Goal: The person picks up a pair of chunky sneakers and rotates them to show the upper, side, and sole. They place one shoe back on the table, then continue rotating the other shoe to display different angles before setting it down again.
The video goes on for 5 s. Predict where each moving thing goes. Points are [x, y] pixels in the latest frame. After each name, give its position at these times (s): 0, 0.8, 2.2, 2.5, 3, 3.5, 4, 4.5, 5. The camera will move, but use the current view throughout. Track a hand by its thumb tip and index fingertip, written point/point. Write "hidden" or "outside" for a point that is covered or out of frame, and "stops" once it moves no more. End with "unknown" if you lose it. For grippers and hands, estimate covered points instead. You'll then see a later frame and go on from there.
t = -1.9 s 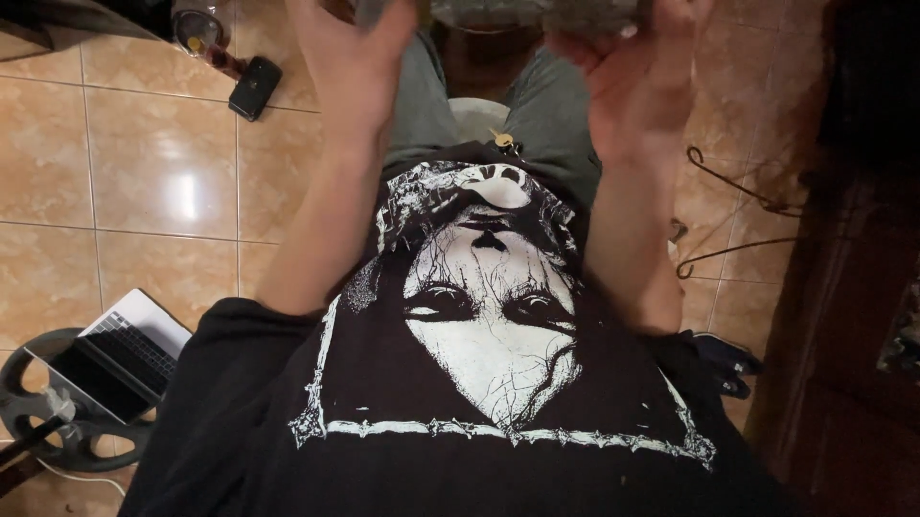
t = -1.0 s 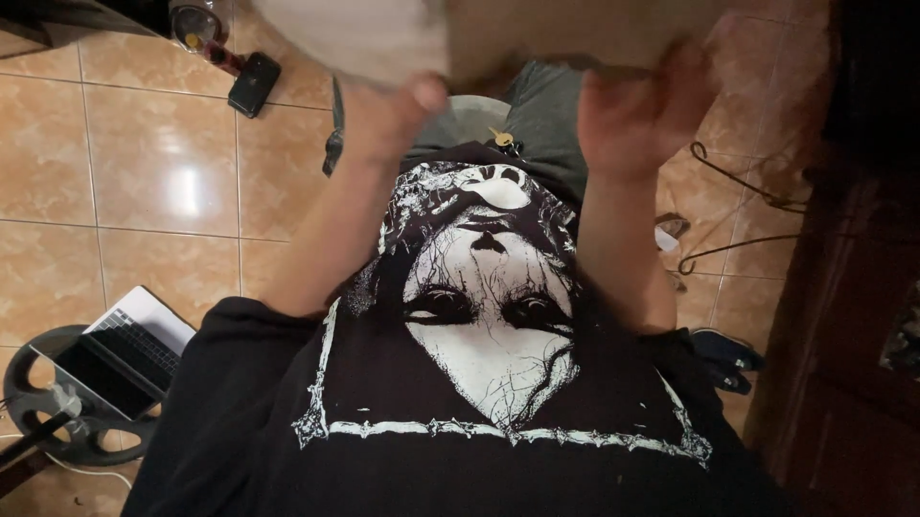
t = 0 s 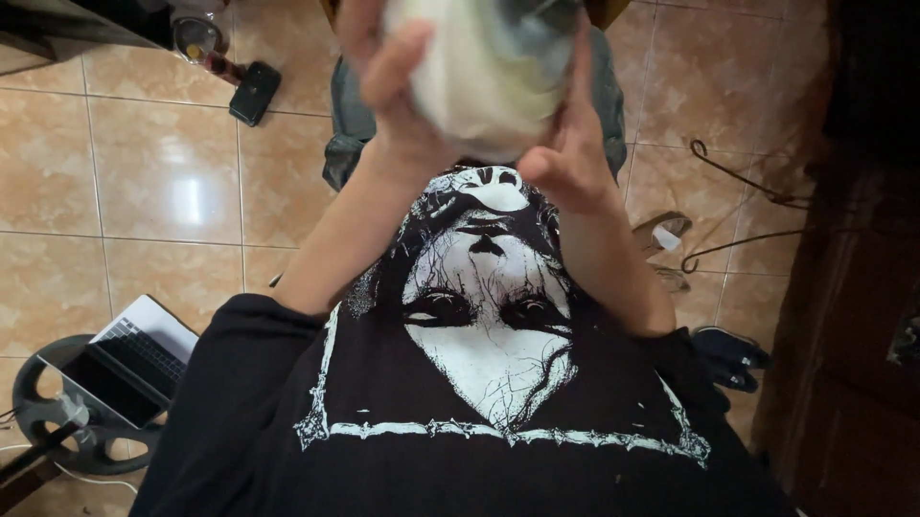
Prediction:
chunky cream and grey-blue sneaker: [489, 69] [531, 78] [487, 1] [566, 2] [555, 4] [554, 4] [558, 0] [575, 0] outside
left hand: [480, 97]/[415, 46] [400, 49]/[388, 11] outside [480, 90]/outside [478, 58]/outside [479, 61]/outside [481, 55]/outside [474, 106]/outside [512, 42]/outside
right hand: [533, 169]/[562, 9] [831, 60]/outside [668, 6]/outside outside outside outside outside [771, 10]/outside [555, 23]/[544, 12]

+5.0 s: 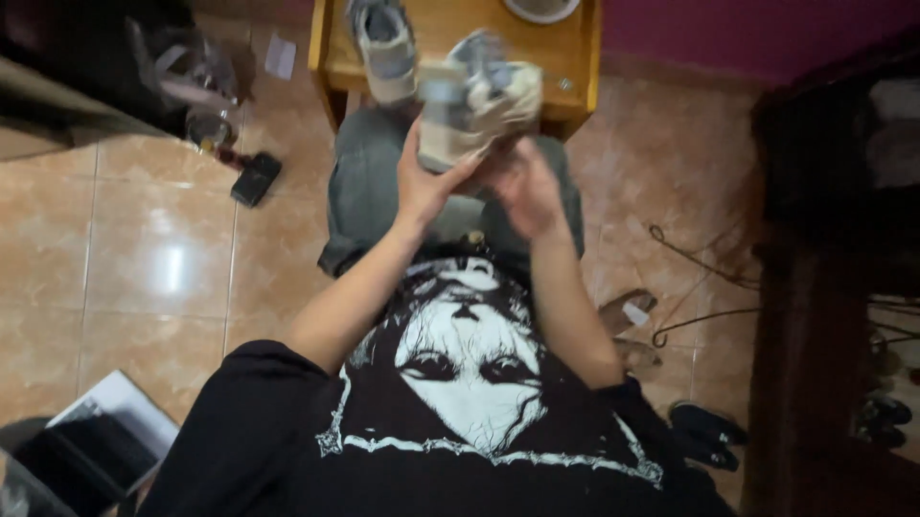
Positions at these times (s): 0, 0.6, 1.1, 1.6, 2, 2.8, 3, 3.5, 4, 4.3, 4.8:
chunky cream and grey-blue sneaker: [477, 103] outside [449, 26] stops
chunky cream and grey-blue sneaker: [382, 43] [382, 43] [382, 43] [369, 23] [404, 42] [491, 69] [474, 72] [478, 78] [481, 82] stops
left hand: [483, 154]/[425, 108] [458, 56]/[400, 12] [449, 98]/[426, 63] [400, 60]/[359, 42] [354, 95]/[323, 59] [412, 145]/[365, 44] [395, 128]/[346, 44] [399, 120]/[350, 47] [400, 125]/[350, 50] stops
right hand: [516, 140]/[508, 131] [527, 155]/[514, 149] [515, 162]/[500, 157] [503, 172]/[491, 168] [522, 165]/[503, 153] [582, 143]/[562, 102] [584, 150]/[541, 99] [599, 141]/[533, 105] stops

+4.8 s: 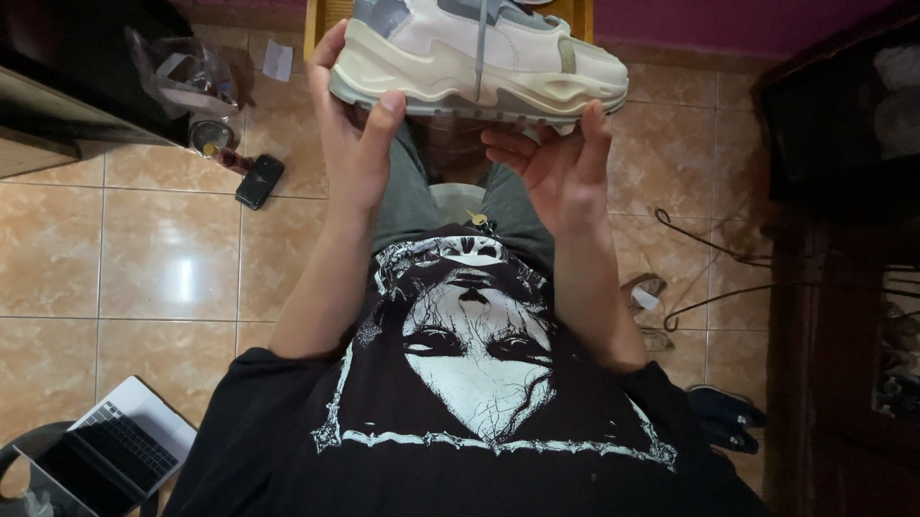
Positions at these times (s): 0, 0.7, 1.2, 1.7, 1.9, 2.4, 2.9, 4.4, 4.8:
chunky cream and grey-blue sneaker: [477, 60] [417, 79] [505, 97] [497, 102] [509, 96] [454, 59] [450, 58] [464, 73] [478, 91]
left hand: [397, 98]/[346, 30] [359, 71]/[318, 49] [450, 141]/[413, 108] [354, 81]/[389, 124] [379, 88]/[388, 108] [398, 89]/[320, 39] [388, 88]/[308, 50] [398, 102]/[311, 60] [415, 108]/[328, 71]
right hand: [597, 111]/[533, 79] [534, 117]/[465, 121] [586, 110]/[578, 93] [584, 126]/[572, 74] [615, 126]/[601, 81] [586, 120]/[537, 85] [587, 115]/[535, 83] [601, 119]/[554, 80] [613, 112]/[562, 79]

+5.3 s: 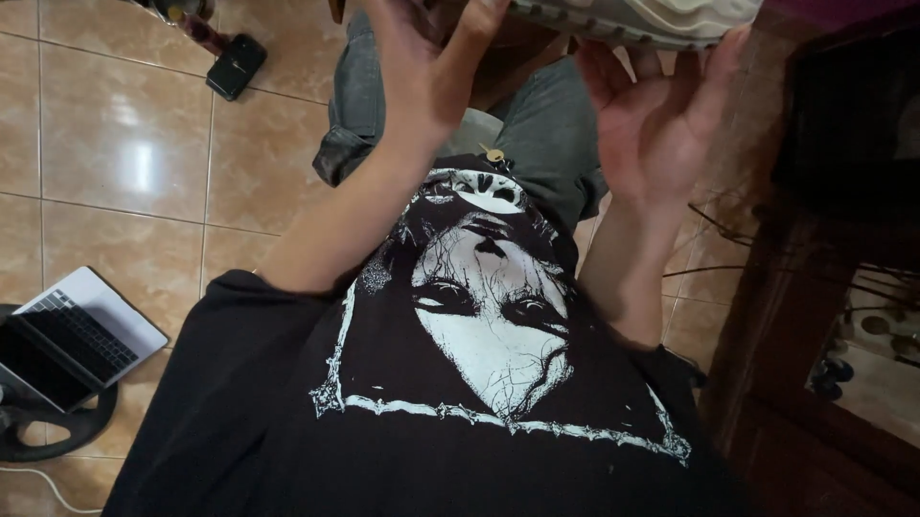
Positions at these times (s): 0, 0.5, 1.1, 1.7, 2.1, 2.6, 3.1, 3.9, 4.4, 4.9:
chunky cream and grey-blue sneaker: [618, 20] [616, 14] outside outside outside outside outside outside outside [465, 22]
left hand: [489, 5]/outside outside outside [491, 7]/outside [482, 14]/outside outside outside outside [510, 31]/outside [530, 133]/[501, 50]
right hand: [741, 51]/outside [739, 49]/outside [731, 52]/outside [690, 50]/[646, 4] [646, 53]/[606, 25] [658, 35]/[611, 12] [697, 36]/outside [717, 33]/outside [716, 49]/outside [632, 69]/[557, 26]

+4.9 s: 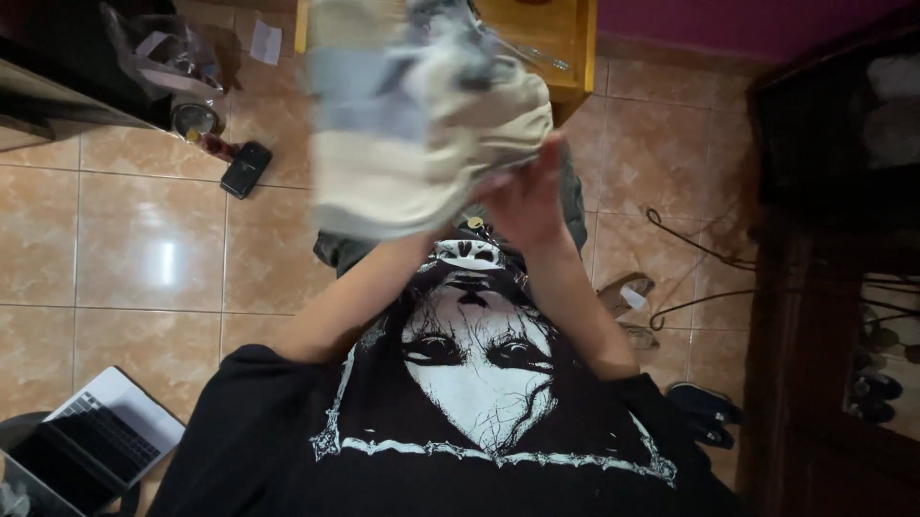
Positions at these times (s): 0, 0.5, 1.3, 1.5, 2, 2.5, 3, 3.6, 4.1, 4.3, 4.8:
chunky cream and grey-blue sneaker: [424, 122] [477, 138] [466, 126] [460, 120] [470, 129] [479, 148] [488, 161] [480, 143] [450, 104] [459, 84] [489, 89]
left hand: [494, 199]/[460, 137] [429, 105]/[399, 72] [428, 96]/[412, 89] [430, 96]/[418, 92] [432, 98]/[426, 95] [445, 107]/[451, 88] [456, 115]/[472, 92] [435, 114]/[439, 72] [396, 78]/[409, 59] [432, 95]/[394, 49] [397, 161]/[368, 53]
right hand: [561, 140]/[495, 117] [556, 185]/[535, 85] [508, 248]/[540, 213] [495, 238]/[541, 223] [504, 247]/[532, 234] [517, 221]/[549, 197] [546, 203]/[575, 188] [532, 198]/[561, 174] [504, 219]/[589, 91] [574, 177]/[595, 133] [635, 163]/[608, 120]

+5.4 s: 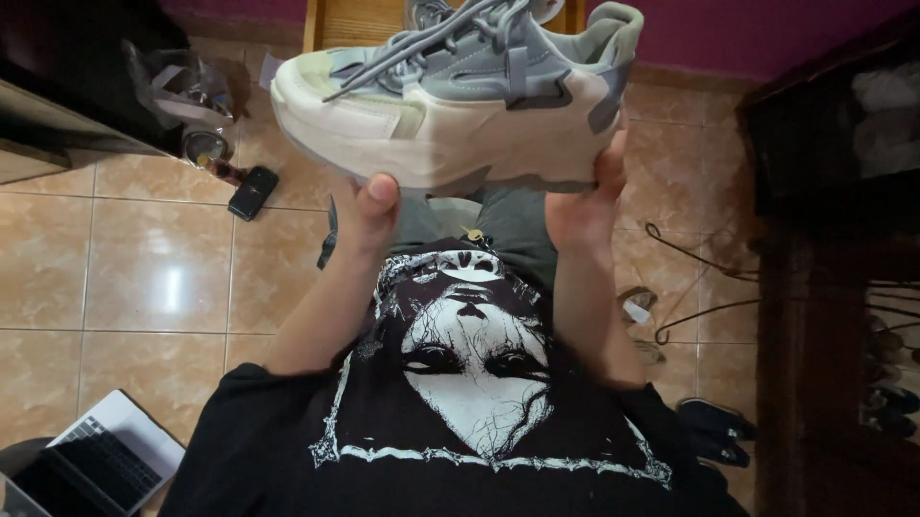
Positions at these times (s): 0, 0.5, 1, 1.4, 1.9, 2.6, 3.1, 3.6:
chunky cream and grey-blue sneaker: [457, 103] [453, 107] [463, 108] [461, 93] [449, 88] [435, 76] [446, 92] [477, 95]
left hand: [401, 169]/[384, 103] [372, 179]/[349, 99] [362, 163]/[371, 88] [406, 140]/[354, 64] [383, 128]/[337, 62] [417, 135]/[322, 94] [497, 182]/[484, 155] [416, 160]/[300, 57]
right hand: [627, 150]/[609, 85] [612, 183]/[589, 126] [600, 188]/[568, 121] [584, 149]/[593, 93] [561, 139]/[581, 90] [536, 125]/[569, 92] [488, 182]/[528, 100] [638, 151]/[558, 88]

